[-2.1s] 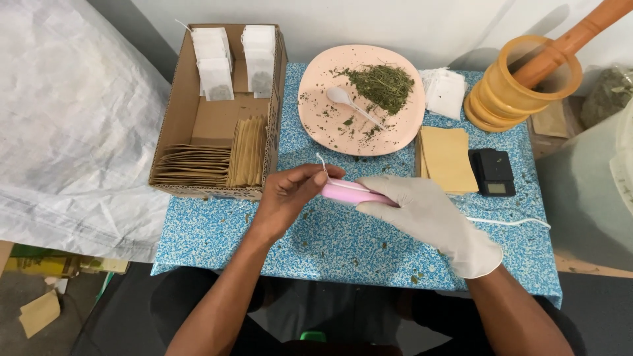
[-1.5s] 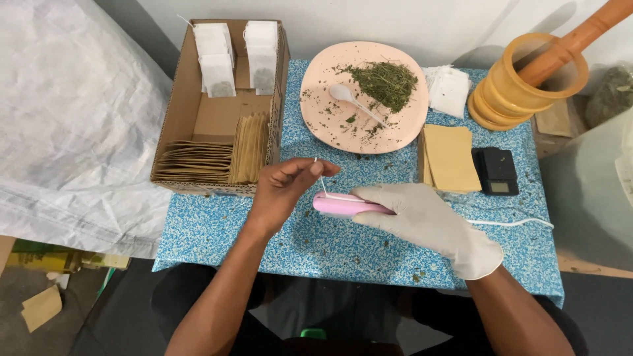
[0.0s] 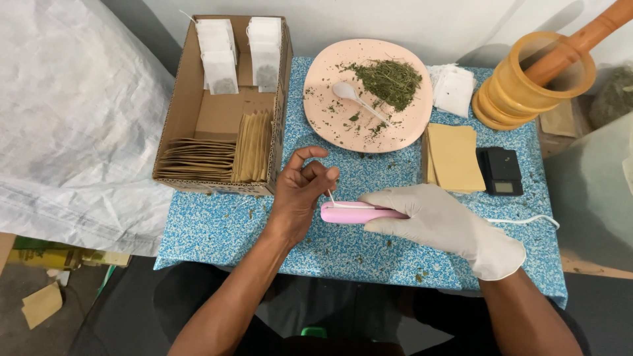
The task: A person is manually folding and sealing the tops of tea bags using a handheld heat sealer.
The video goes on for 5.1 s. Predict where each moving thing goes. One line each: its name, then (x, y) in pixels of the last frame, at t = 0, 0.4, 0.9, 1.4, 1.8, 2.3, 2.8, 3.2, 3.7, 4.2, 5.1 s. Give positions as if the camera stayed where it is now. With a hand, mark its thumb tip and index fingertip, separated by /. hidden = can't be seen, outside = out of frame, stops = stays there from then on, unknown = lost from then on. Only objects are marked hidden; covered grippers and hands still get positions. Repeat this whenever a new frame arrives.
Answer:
pink handheld heat sealer: (367, 213) (371, 206) (378, 193) (383, 182) (379, 182) (379, 181) (376, 177) (374, 176) (376, 176) (377, 176) (399, 176)
white tea bag with string: (352, 206) (354, 198) (359, 184) (362, 189) (359, 190) (357, 189) (355, 185) (354, 185) (354, 184) (351, 182) (334, 165)
left hand: (334, 171)/(324, 155) (333, 168)/(332, 158) (315, 155)/(340, 175) (354, 193)/(359, 184) (357, 190)/(359, 192) (357, 189)/(359, 191) (353, 184)/(354, 193) (351, 183)/(352, 193) (351, 183)/(355, 189) (347, 179)/(352, 184) (328, 161)/(336, 168)
right hand: (366, 225)/(352, 203) (371, 220)/(358, 196) (377, 208)/(367, 184) (379, 197)/(372, 174) (375, 197)/(369, 176) (374, 193)/(368, 173) (368, 188)/(365, 167) (367, 188)/(366, 168) (366, 188)/(364, 167) (369, 190)/(370, 167) (387, 192)/(399, 164)

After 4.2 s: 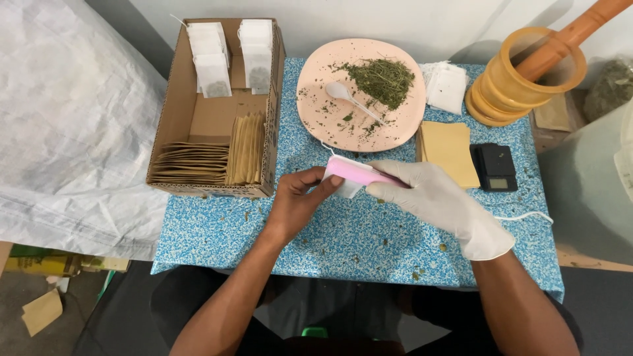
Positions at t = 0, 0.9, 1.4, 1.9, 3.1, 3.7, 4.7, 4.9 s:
pink handheld heat sealer: (370, 175) (393, 177) (384, 192) (384, 190) (402, 206) stops
white tea bag with string: (345, 182) (328, 164) (327, 163) (325, 159) (324, 164) (326, 169) (334, 174) (332, 174)
brown paper envelope: (449, 154) (449, 154) (449, 154) (449, 154) (449, 154) (449, 153) (464, 149) (497, 124)
left hand: (341, 179)/(346, 183) (322, 161)/(330, 167) (321, 160)/(329, 166) (319, 157)/(327, 160) (321, 161)/(326, 169) (323, 163)/(329, 173) (329, 169)/(335, 179) (330, 170)/(335, 179)
right hand: (363, 189)/(363, 166) (382, 191)/(394, 163) (373, 203)/(385, 175) (372, 202)/(384, 173) (454, 189)/(450, 162) (449, 178)/(449, 174) (490, 163)/(491, 168) (509, 148)/(504, 142)

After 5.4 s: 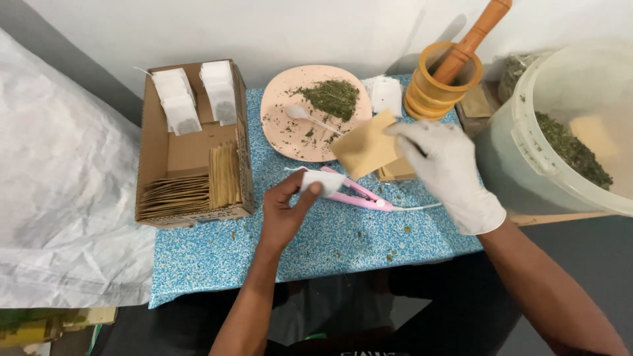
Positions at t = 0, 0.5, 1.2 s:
white tea bag with string: (322, 183) (340, 201) (334, 209)
brown paper envelope: (368, 144) (330, 195) (322, 217)
left hand: (320, 185)/(323, 184) (337, 200)/(345, 198) (330, 212)/(340, 195)
right hand: (400, 139)/(390, 134) (352, 179)/(340, 178) (331, 208)/(315, 189)

